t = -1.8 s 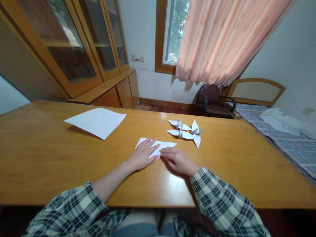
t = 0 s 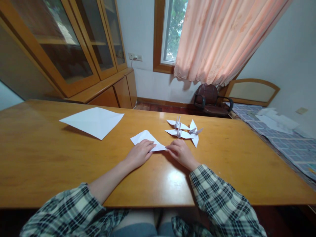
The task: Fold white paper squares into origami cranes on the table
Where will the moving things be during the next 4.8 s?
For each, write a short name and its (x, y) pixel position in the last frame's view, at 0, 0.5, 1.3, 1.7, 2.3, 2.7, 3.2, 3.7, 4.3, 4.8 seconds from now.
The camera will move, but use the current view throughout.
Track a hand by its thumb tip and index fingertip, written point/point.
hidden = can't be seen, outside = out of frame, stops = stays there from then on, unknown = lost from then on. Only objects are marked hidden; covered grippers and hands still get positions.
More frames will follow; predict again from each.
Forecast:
folded white origami paper: (148, 141) (154, 142) (158, 149) (159, 152) (159, 151) stops
left hand: (154, 151)/(157, 146) (145, 134)/(148, 134) (150, 147)/(143, 129) (150, 148)/(156, 143) (150, 148)/(156, 143) (152, 152)/(157, 146) (152, 152)/(157, 146) (152, 151)/(155, 143) (154, 154)/(158, 145) (154, 154)/(151, 141)
right hand: (167, 150)/(166, 149) (171, 146)/(170, 133) (170, 149)/(167, 138) (173, 149)/(165, 144) (172, 157)/(164, 150) (168, 159)/(163, 157) (164, 148)/(168, 151) (163, 147)/(165, 145) (163, 148)/(164, 147) (160, 151)/(165, 149)

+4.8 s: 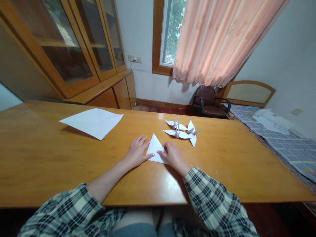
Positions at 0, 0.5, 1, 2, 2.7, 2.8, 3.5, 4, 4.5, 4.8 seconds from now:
folded white origami paper: (156, 150) (159, 153) (160, 129) (162, 138) (162, 140) (161, 141) (165, 138) (160, 139) (159, 141) (160, 142)
left hand: (153, 154)/(150, 141) (154, 155)/(156, 142) (154, 128)/(153, 125) (157, 134)/(159, 135) (158, 133)/(157, 132) (159, 135)/(156, 130) (166, 146)/(162, 131) (161, 140)/(160, 134) (158, 134)/(161, 133) (159, 137)/(160, 134)
right hand: (159, 151)/(164, 149) (160, 150)/(165, 150) (164, 132)/(163, 136) (167, 136)/(167, 138) (163, 141)/(164, 136) (162, 142)/(163, 136) (167, 142)/(165, 133) (167, 144)/(163, 131) (171, 143)/(163, 132) (170, 143)/(163, 134)

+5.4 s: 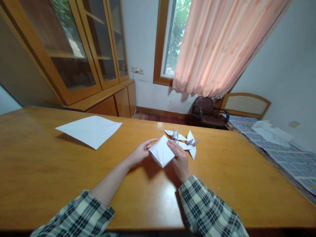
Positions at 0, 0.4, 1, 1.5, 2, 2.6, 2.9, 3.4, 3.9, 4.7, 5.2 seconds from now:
folded white origami paper: (162, 151) (156, 162) (156, 163) (157, 162) (150, 159) (160, 156) (164, 165) (159, 139) (162, 142) (159, 154) (157, 160)
left hand: (156, 152)/(158, 140) (154, 142)/(156, 148) (155, 146)/(155, 150) (157, 146)/(158, 151) (154, 145)/(153, 149) (156, 149)/(153, 150) (160, 162)/(158, 163) (155, 145)/(152, 146) (162, 151)/(158, 151) (155, 147)/(154, 146) (153, 156)/(155, 147)
right hand: (171, 151)/(166, 143) (162, 156)/(157, 151) (161, 157)/(156, 153) (163, 155)/(157, 152) (165, 157)/(156, 155) (165, 148)/(166, 150) (164, 151)/(166, 153) (166, 146)/(164, 149) (166, 149)/(166, 148) (167, 148)/(168, 154) (166, 157)/(166, 156)

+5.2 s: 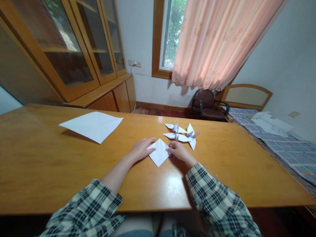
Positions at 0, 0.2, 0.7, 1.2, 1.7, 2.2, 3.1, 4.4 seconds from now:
folded white origami paper: (159, 152) (159, 152) (160, 153) (160, 154) (160, 153) (160, 154) (158, 150) (151, 154)
left hand: (155, 148)/(156, 140) (154, 149)/(158, 145) (158, 157)/(161, 147) (158, 156)/(161, 147) (159, 156)/(162, 148) (159, 156)/(162, 148) (152, 155)/(158, 157) (151, 146)/(151, 148)
right hand: (167, 149)/(167, 148) (167, 149)/(168, 146) (171, 149)/(168, 148) (171, 153)/(167, 149) (171, 153)/(166, 151) (170, 152)/(166, 150) (160, 159)/(160, 157) (160, 157)/(159, 155)

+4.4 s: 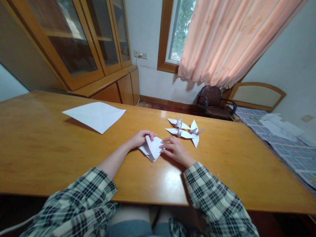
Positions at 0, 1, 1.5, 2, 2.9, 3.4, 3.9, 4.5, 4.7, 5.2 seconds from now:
folded white origami paper: (152, 147) (158, 144) (158, 147) (161, 150) (160, 150) (161, 150) (161, 150) (161, 148) stops
left hand: (152, 140)/(152, 142) (159, 155)/(154, 154) (157, 153)/(160, 149) (161, 158)/(164, 146) (156, 163)/(161, 152) (162, 162)/(161, 153) (158, 165)/(161, 151) (161, 162)/(164, 143) (155, 158)/(162, 145) (147, 142)/(153, 139)
right hand: (161, 152)/(160, 149) (169, 147)/(164, 143) (169, 148)/(165, 148) (165, 146)/(167, 146) (163, 145)/(165, 145) (164, 143)/(169, 143) (166, 141)/(169, 142) (163, 150)/(165, 145) (163, 152)/(165, 145) (163, 152)/(162, 146)

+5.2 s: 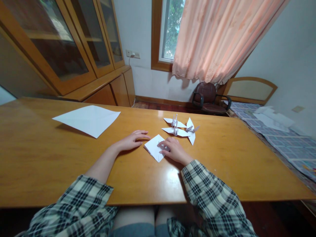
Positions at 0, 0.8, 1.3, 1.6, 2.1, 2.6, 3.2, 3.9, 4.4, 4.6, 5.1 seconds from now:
left hand: (143, 143)/(150, 139) (149, 145)/(152, 143) (155, 143)/(153, 143) (158, 143)/(154, 142) (158, 144)/(155, 143) (158, 143)/(155, 143) (157, 143)/(155, 142) (157, 147)/(153, 144) (157, 155)/(153, 144) (158, 158)/(153, 145) (158, 158)/(153, 146)
right hand: (160, 152)/(159, 146) (160, 152)/(157, 147) (160, 151)/(157, 149) (161, 152)/(158, 153) (162, 161)/(158, 160) (165, 148)/(162, 147) (161, 151)/(160, 146) (160, 150)/(158, 144) (163, 148)/(157, 143) (161, 149)/(158, 143) (159, 153)/(158, 143)

